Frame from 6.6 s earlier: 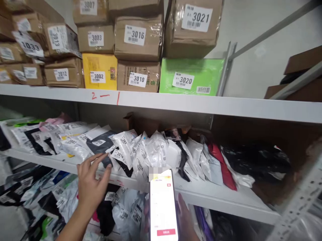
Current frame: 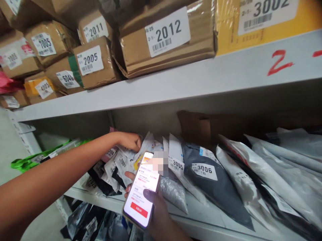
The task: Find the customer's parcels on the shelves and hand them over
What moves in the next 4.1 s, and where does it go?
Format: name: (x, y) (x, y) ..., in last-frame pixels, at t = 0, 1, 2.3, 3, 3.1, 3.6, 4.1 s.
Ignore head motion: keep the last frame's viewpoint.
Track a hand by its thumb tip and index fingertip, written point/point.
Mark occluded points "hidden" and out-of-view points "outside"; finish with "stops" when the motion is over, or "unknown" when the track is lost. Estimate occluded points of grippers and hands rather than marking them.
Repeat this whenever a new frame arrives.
smartphone: (143, 189) (145, 194) (154, 184) (154, 182) (154, 182) (156, 181) (158, 183)
left hand: (138, 149)/(136, 150) (126, 146)/(125, 145) (124, 161)/(130, 165) (122, 174)/(131, 174) (126, 177)/(132, 177) (126, 178)/(124, 187) (131, 155)/(137, 149)
right hand: (143, 193)/(131, 179) (150, 192)/(137, 178) (164, 180)/(147, 167) (165, 180)/(151, 167) (165, 179)/(152, 165) (168, 178)/(152, 169) (169, 178)/(156, 165)

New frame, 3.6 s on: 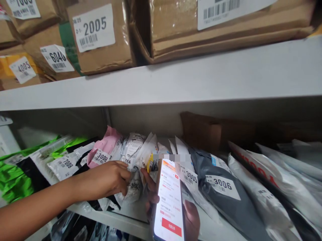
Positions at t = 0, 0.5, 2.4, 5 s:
smartphone: (170, 201) (170, 203) (163, 203) (163, 186)
left hand: (127, 190)/(124, 201) (133, 160)/(139, 153) (140, 153)/(139, 145) unknown
right hand: (185, 198)/(162, 183) (185, 197)/(165, 177) (175, 210)/(154, 180) (166, 174)/(163, 162)

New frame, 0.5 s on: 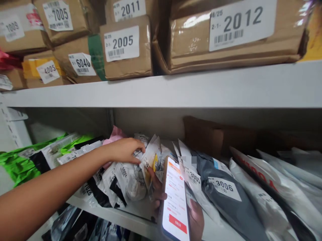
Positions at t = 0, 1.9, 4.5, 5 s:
smartphone: (176, 199) (168, 200) (169, 184) (172, 187)
left hand: (138, 159)/(144, 153) (144, 153)/(143, 145) unknown
right hand: (190, 195)/(170, 176) (180, 206)/(159, 178) (172, 172)/(168, 162) (179, 172)/(171, 169)

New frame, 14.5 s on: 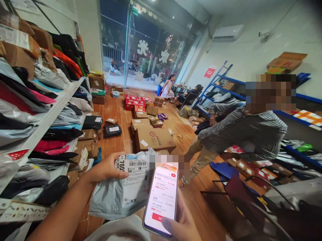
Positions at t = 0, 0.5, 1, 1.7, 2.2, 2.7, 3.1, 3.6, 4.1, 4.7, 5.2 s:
smartphone: (163, 198) (161, 194) (159, 191) (176, 190) (209, 177) (209, 170) (209, 163) (201, 164) (195, 165) (184, 161) (181, 165)
gray mailer bag with shipping label: (123, 185) (129, 175) (138, 164) (203, 157) (233, 148) (257, 119) stops
left hand: (129, 176)/(132, 162) (130, 159)/(128, 156) (138, 151)/(135, 152) (189, 151)/(191, 150) (209, 144)/(211, 143) (210, 147)/(214, 155) (207, 159)/(200, 157) (198, 161)/(191, 157) (193, 162)/(186, 159) (181, 157)/(173, 156) (178, 163)/(170, 158)
right hand: (163, 220)/(167, 178) (163, 220)/(165, 176) (160, 219)/(161, 174) (190, 190)/(181, 178) (223, 168)/(204, 165) unknown

